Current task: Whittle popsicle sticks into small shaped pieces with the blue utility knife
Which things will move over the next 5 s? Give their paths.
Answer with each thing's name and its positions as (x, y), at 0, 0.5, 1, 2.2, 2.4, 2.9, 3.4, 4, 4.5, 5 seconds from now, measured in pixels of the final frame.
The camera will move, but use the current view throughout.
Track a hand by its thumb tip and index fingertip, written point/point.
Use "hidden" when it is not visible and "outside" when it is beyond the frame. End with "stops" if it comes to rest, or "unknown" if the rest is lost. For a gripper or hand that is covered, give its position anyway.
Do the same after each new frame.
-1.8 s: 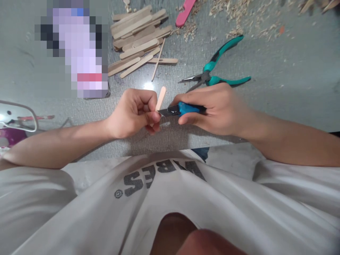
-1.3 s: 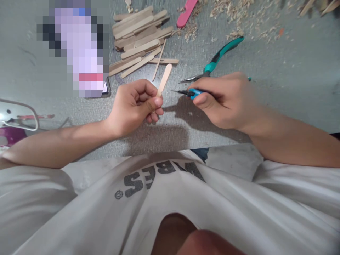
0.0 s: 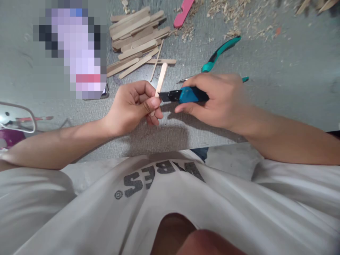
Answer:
blue utility knife: (190, 95) (191, 94) (195, 93) (197, 87) (197, 85) (188, 102) (186, 103) (185, 105) (185, 110) (183, 115)
wooden popsicle stick: (159, 85) (159, 84) (165, 92) (157, 103) (155, 98) (160, 87) (160, 91) (162, 93) (163, 104) (160, 113)
teal-handled needle-nose pliers: (205, 70) (205, 70) (205, 73) (216, 61) stops
left hand: (175, 99)/(153, 104) (175, 97)/(153, 100) (156, 95)/(161, 98) (150, 101)/(148, 106) (150, 98)/(150, 102) (168, 92)/(152, 100) (163, 101)/(152, 104) (172, 100)/(151, 104) (179, 112)/(151, 113) (180, 119)/(149, 118)
right hand: (169, 111)/(176, 92) (180, 105)/(178, 97) (182, 99)/(193, 102) unknown

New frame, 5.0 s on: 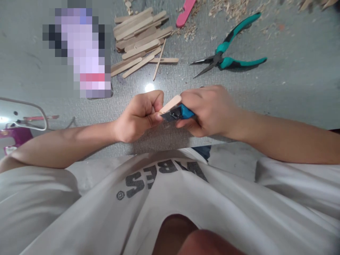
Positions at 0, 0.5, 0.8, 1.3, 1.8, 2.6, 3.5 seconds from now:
blue utility knife: (186, 112) (187, 110) (188, 108) (191, 99) (191, 100) (210, 75) (229, 114)
wooden popsicle stick: (165, 109) (165, 108) (164, 104) (161, 88) (165, 91) (160, 101) (163, 103)
left hand: (185, 113)/(153, 115) (188, 117)/(154, 112) (184, 119)/(154, 111) (173, 100)/(152, 104) (177, 99)/(153, 105) (154, 96)/(156, 99) (156, 96)/(159, 98)
right hand: (170, 126)/(177, 110) (175, 126)/(181, 112) (175, 121)/(180, 108) (174, 111)/(178, 95) (176, 113)/(179, 100) (210, 72)/(199, 72) (187, 116)/(175, 104)

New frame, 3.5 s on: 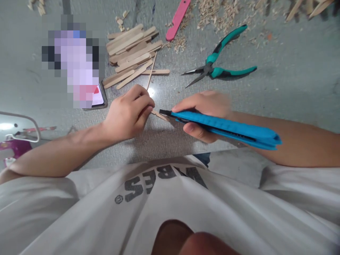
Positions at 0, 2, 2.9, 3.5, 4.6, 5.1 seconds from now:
blue utility knife: (218, 126) outside (221, 125) (202, 129) (200, 134) (197, 137)
left hand: (149, 107)/(153, 108) (242, 156)/(243, 156) (149, 115)/(148, 114) (141, 110)/(146, 115) unknown

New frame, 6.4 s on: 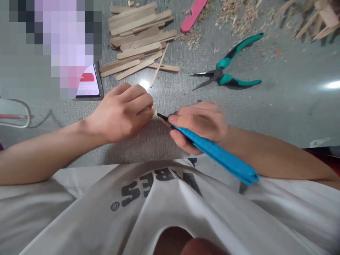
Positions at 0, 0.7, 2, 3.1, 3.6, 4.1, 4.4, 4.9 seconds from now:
blue utility knife: (208, 149) (208, 149) (222, 146) (210, 152) (218, 147) (225, 143) (223, 146) (224, 140)
wooden popsicle stick: (156, 113) (156, 113) (160, 116) (159, 117) (161, 118) (162, 117) (161, 115) (163, 113)
left hand: (149, 114)/(147, 115) (148, 113)/(140, 120) (148, 121)/(145, 127) (150, 123)/(142, 126) (147, 124)/(147, 127) (151, 122)/(143, 123) (154, 124)/(159, 109) (154, 122)/(162, 111)
right hand: (172, 129)/(169, 128) (170, 129)/(172, 133) (180, 135)/(181, 127) (176, 134)/(177, 135) unknown

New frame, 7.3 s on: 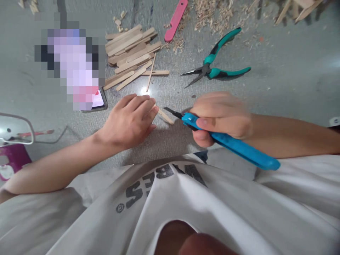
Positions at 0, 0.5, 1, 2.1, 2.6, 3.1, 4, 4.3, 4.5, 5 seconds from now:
blue utility knife: hidden (218, 129) hidden (213, 132) (207, 142) (208, 139) (210, 134) (206, 135) (205, 135) (204, 137)
wooden popsicle stick: (161, 113) (161, 113) (161, 112) (161, 113) (154, 118) (153, 118) stops
left hand: (151, 121)/(156, 110) (151, 122)/(158, 111) (150, 120)/(158, 111) (152, 120)/(160, 110) (150, 114)/(149, 115) (146, 112)/(144, 119) (146, 115)/(145, 115) stops

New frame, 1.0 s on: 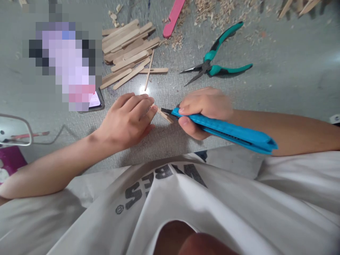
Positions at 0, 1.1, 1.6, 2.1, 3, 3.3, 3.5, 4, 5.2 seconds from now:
blue utility knife: hidden (214, 132) (207, 143) (208, 140) (210, 134) (206, 135) (205, 135) (204, 138) (200, 142)
wooden popsicle stick: (160, 112) (159, 112) (153, 118) (152, 118) (151, 120) (151, 120) stops
left hand: (148, 120)/(157, 110) (150, 120)/(158, 110) (148, 114)/(148, 115) (144, 112)/(142, 119) (145, 114)/(143, 115) (145, 114)/(143, 115) (145, 115)/(143, 116) (145, 114)/(143, 116) (142, 116)/(139, 120)

